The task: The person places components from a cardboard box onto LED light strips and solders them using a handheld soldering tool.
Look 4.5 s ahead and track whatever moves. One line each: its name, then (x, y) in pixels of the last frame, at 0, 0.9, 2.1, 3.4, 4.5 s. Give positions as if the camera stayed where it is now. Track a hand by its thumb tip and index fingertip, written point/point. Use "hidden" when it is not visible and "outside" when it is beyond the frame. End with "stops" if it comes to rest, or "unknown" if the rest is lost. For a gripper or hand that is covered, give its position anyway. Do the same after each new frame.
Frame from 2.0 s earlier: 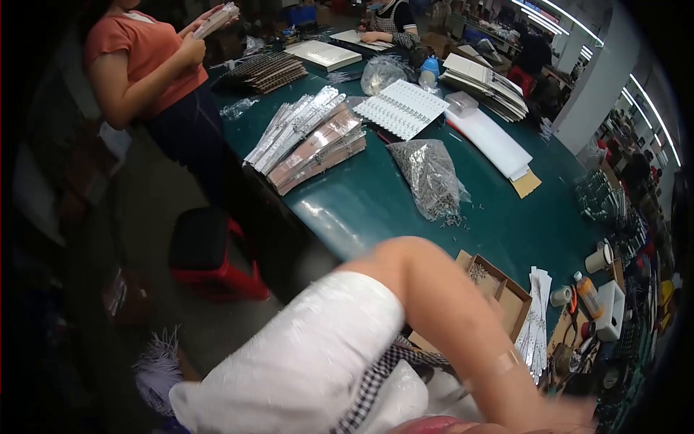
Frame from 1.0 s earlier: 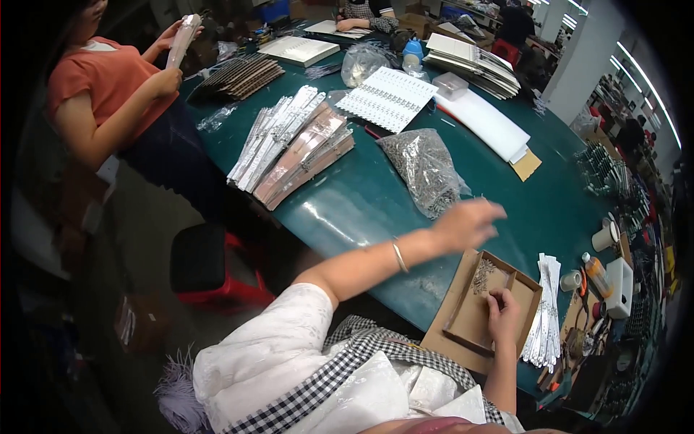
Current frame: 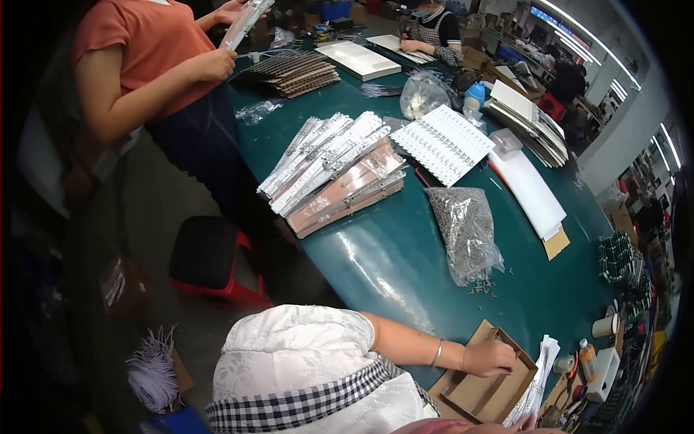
left hand: (508, 372)/(509, 368) (509, 363)/(509, 359) (506, 362)/(507, 358) (496, 369)/(501, 367) (449, 333)/(452, 330)
right hand: (517, 425)/(527, 420) outside (511, 433)/outside (496, 385)/(504, 375) outside/(509, 429)

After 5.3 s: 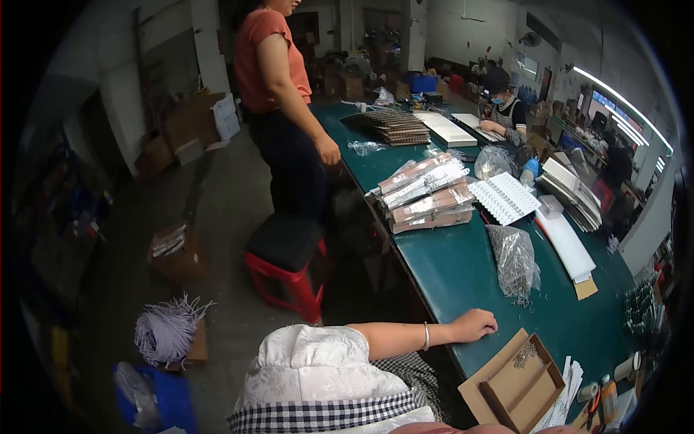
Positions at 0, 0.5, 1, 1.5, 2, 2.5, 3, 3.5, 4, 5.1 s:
left hand: (494, 331)/(496, 329) (497, 335)/(499, 331) (497, 336)/(500, 332) (496, 335)/(498, 332) (497, 334)/(499, 330) (500, 332)/(503, 329) (501, 316)/(503, 313) (490, 318)/(492, 316) (480, 313)/(482, 310) (479, 315)/(483, 312)

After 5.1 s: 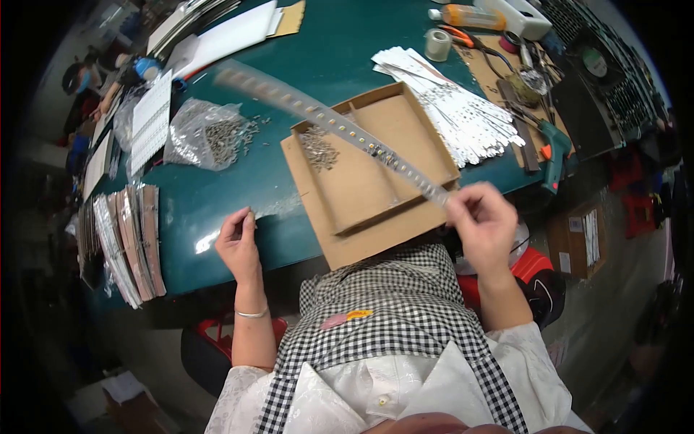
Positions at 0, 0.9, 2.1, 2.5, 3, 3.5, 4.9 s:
green soldering gun: (553, 141) (553, 141) (553, 141) (575, 175) (543, 202) (499, 202) (432, 168)
white LED strip: (347, 132) (372, 192) (377, 188) stops
small metal component: hidden hidden hidden hidden hidden (370, 188) (392, 203)
left hand: (252, 215)/(249, 208) (262, 218)/(260, 212) (273, 208)/(270, 203) (266, 216)/(262, 210) (341, 203)/(338, 194) (364, 190)/(366, 186) (382, 212)/(385, 206)
right hand: (453, 198)/(460, 196) (433, 230)/(425, 218) (562, 160)/(562, 160) (560, 213)/(557, 171) (520, 248)/(512, 196) (479, 250)/(475, 202) (397, 211)/(402, 192)

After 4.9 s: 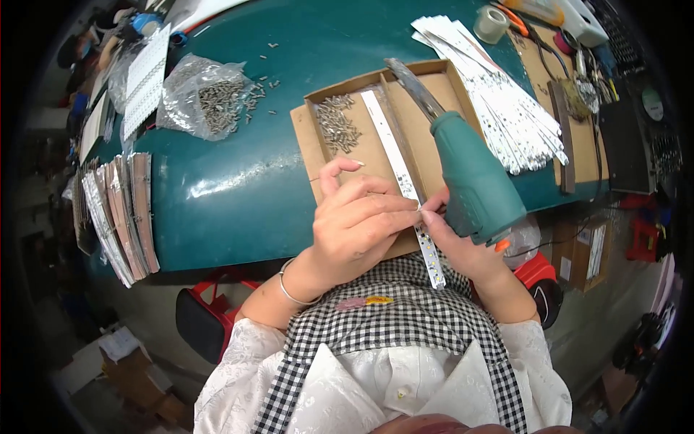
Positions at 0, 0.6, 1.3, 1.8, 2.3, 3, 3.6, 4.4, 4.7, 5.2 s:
green soldering gun: (472, 174) (495, 176) (482, 181) (484, 182) (481, 181) (526, 215) (520, 215) (525, 214) (548, 205) (581, 202)
small metal component: (420, 209) (396, 183) (394, 177) (394, 177) (393, 177) (398, 176) (400, 176) (399, 177) (398, 178) (392, 178)
left hand: (406, 219)/(413, 217) (384, 193)/(391, 187) (384, 179)/(389, 176) (383, 178)/(389, 177) (381, 180)/(389, 178) (385, 181)/(391, 177) (388, 180)/(392, 181) (388, 181)/(392, 180) (389, 180)/(392, 181) (384, 187)/(388, 177)
right hand: (423, 216)/(432, 197) (445, 215)/(457, 178) (438, 223)/(451, 176) (440, 224)/(451, 176) (439, 217)/(443, 189) (512, 266)/(512, 217) (500, 265)/(505, 220) (500, 267)/(506, 221) (524, 260)/(525, 208) (555, 255)/(551, 194)

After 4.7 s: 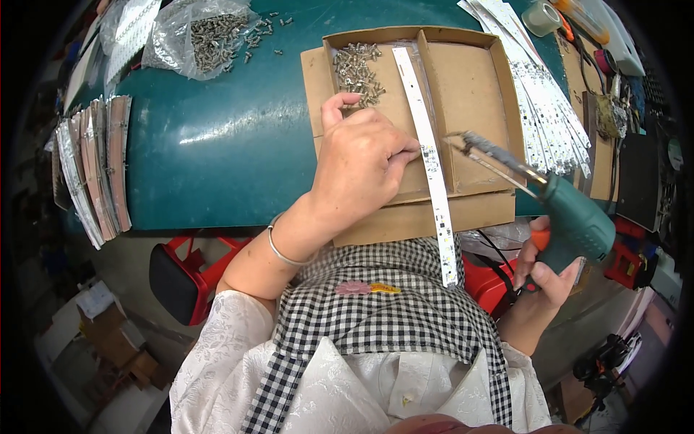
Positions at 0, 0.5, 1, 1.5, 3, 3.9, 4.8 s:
green soldering gun: (573, 217) (603, 224) (625, 204) (582, 126) (553, 209) (585, 193) (582, 198)
white LED strip: (430, 161) (430, 161) (430, 162) (195, 179) (191, 179) (223, 198) (217, 207)
small metal component: (420, 150) (414, 148) (292, 153) (180, 172) hidden hidden (210, 201)
left hand: (408, 150)/(412, 152) (402, 157)/(410, 146) (430, 241)/(457, 225) (238, 221)/(248, 202) (208, 175)/(194, 196) (214, 203)/(213, 192) (291, 249)/(291, 237)
right hand: (537, 267)/(544, 211) (569, 270)/(574, 205) (572, 191)/(606, 183) (558, 143)/(593, 130) (505, 226)/(535, 199) (539, 208)/(559, 177) (531, 210)/(556, 174)

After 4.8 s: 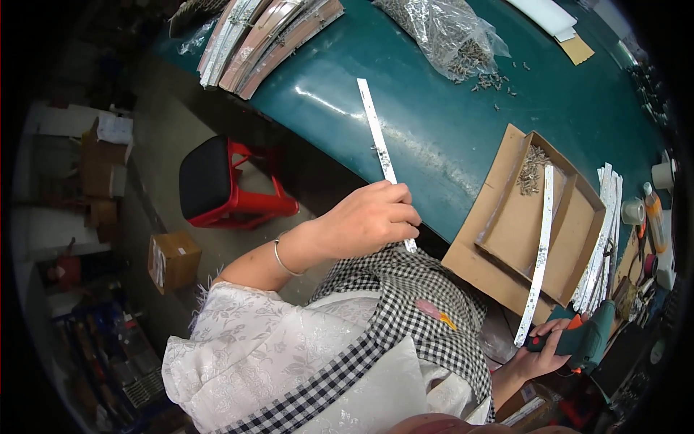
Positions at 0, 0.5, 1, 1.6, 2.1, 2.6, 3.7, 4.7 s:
green soldering gun: (591, 334) (590, 342) (582, 341) (577, 322) (571, 317) (570, 316) (587, 322) (584, 329)
white LED strip: (385, 161) (523, 241) (529, 222) (535, 223) stops
small metal component: (373, 150) hidden hidden (526, 212) (526, 214) (526, 214) hidden hidden
left hand: (404, 239)/(414, 231) (477, 320)/(490, 322) (489, 304)/(506, 294) (517, 211)/(524, 210) (516, 214)/(526, 210) (515, 213)/(523, 210) (520, 220)/(523, 216) (515, 213)/(537, 195)
right hand: (559, 324)/(583, 312) (553, 333)/(582, 315) (544, 344)/(569, 319) (541, 343)/(560, 310) (536, 338)/(555, 310) (537, 335)/(556, 305) (553, 340)/(570, 308) (552, 331)/(575, 303)

